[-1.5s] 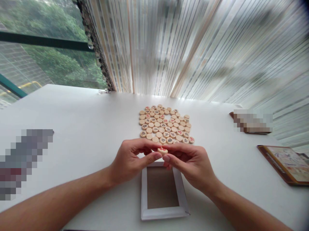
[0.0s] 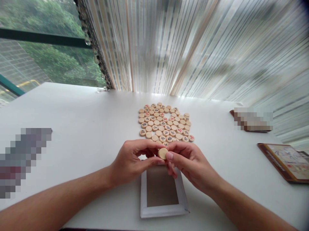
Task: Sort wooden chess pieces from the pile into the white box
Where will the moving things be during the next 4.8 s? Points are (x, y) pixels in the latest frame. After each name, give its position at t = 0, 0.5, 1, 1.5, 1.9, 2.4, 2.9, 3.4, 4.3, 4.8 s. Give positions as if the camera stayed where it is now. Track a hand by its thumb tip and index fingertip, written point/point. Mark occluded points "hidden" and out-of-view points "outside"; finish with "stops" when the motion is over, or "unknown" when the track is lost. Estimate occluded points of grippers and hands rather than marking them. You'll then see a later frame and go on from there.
wooden chess piece with red general character: (163, 153) (166, 159) (165, 157) (164, 157) (164, 156) (164, 153) (164, 155) (162, 161) (147, 168) (147, 168)
left hand: (166, 163)/(167, 149) (165, 164)/(168, 158) (165, 165)/(168, 155) (164, 165)/(167, 154) (163, 164)/(166, 151) (157, 155)/(162, 154) (157, 158)/(163, 158) (148, 148)/(158, 148) (149, 152)/(155, 153) (150, 152)/(156, 153)
right hand: (164, 154)/(163, 159) (157, 169)/(166, 163) (161, 160)/(166, 164) (163, 157)/(165, 163) (162, 159)/(164, 160) (164, 157)/(161, 150) (161, 164)/(162, 154) (163, 164)/(165, 161) (151, 171)/(152, 173) (150, 169)/(154, 175)

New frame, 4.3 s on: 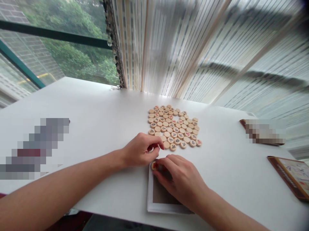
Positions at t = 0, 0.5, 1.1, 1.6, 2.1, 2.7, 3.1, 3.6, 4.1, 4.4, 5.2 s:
left hand: (157, 150)/(163, 152) (158, 150)/(164, 152) (158, 150)/(164, 152) (156, 144)/(162, 147) (156, 143)/(161, 146) (152, 129)/(152, 129) (153, 132)/(154, 133) (152, 133)/(154, 131) (152, 134)/(154, 130) (152, 134)/(154, 129) (156, 138)/(159, 135)
right hand: (157, 169)/(159, 171) (157, 166)/(161, 173) (157, 166)/(161, 172) (159, 169)/(160, 171) (161, 169)/(161, 171) (183, 137)/(183, 140) (190, 130)/(189, 133) (190, 129)/(189, 134) (189, 130)/(187, 134) stops

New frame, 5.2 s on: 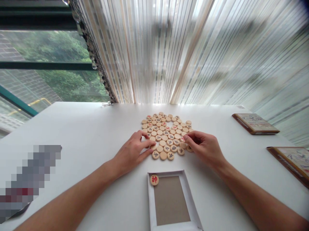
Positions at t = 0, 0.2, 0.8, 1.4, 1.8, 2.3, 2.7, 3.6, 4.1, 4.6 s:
wooden chess piece with red advisor character: (154, 146) (154, 146) (153, 148) (153, 153) stops
left hand: (153, 150)/(156, 146) (153, 148)/(154, 147) (151, 143)/(153, 144) (153, 144)/(154, 140) (153, 139)/(153, 142) (144, 132)/(146, 132) (145, 135)/(148, 132) (142, 131)/(144, 132) (141, 130)/(143, 131) (150, 128)/(151, 131)
right hand: (183, 137)/(183, 141) (183, 137)/(183, 141) (182, 139)/(183, 142) (183, 138)/(182, 142) (182, 138)/(183, 142) (183, 139)/(183, 142) (183, 138)/(183, 142) (183, 138)/(183, 142) (191, 132)/(190, 134) (181, 131)/(180, 131)

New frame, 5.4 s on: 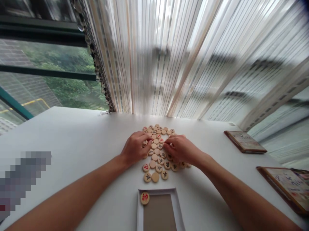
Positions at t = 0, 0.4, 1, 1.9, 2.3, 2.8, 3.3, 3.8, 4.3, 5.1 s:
left hand: (150, 141)/(152, 143) (152, 143)/(154, 144) (153, 145)/(157, 148) (154, 146)/(156, 145) (155, 145)/(155, 143) (156, 143)/(156, 144) (158, 150)/(155, 149) (158, 150)/(155, 151) (157, 142)/(156, 146) (151, 140)/(151, 139)
right hand: (165, 144)/(165, 149) (169, 143)/(167, 146) (173, 150)/(175, 156) (177, 141)/(177, 144) (178, 138)/(178, 142) (173, 145)/(174, 144) (174, 144)/(173, 145) (176, 139)/(175, 141) (173, 139)/(173, 140) (180, 136)/(182, 138)

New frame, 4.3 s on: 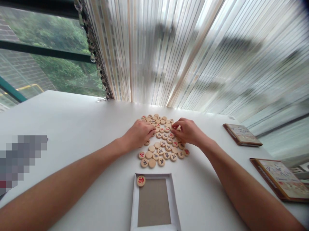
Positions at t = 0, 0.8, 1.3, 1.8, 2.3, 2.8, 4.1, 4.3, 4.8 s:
left hand: (155, 131)/(154, 135) (149, 128)/(149, 128) (149, 130)/(149, 128) (149, 125)/(148, 127) (148, 125)/(147, 127) (144, 120)/(146, 121) (151, 129)/(149, 131) (151, 126)/(149, 128) (149, 123)/(149, 124)
right hand: (172, 129)/(172, 130) (178, 126)/(180, 129) (176, 129)/(177, 129) (179, 126)/(180, 131) (181, 126)/(181, 129) (174, 126)/(172, 126) (178, 122)/(176, 124) (178, 122)/(176, 124) (175, 123)/(174, 125)

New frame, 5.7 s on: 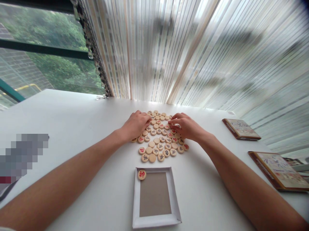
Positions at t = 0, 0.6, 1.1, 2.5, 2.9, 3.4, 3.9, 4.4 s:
left hand: (149, 123)/(150, 123) (149, 120)/(151, 121) (148, 119)/(149, 121) (136, 111)/(139, 113) stops
right hand: (172, 126)/(167, 126) (171, 121)/(170, 124) (171, 123)/(172, 125) (162, 119)/(160, 120) (162, 118)/(160, 118) (165, 117)/(163, 119) (169, 117)/(167, 116) (168, 119)/(165, 119)

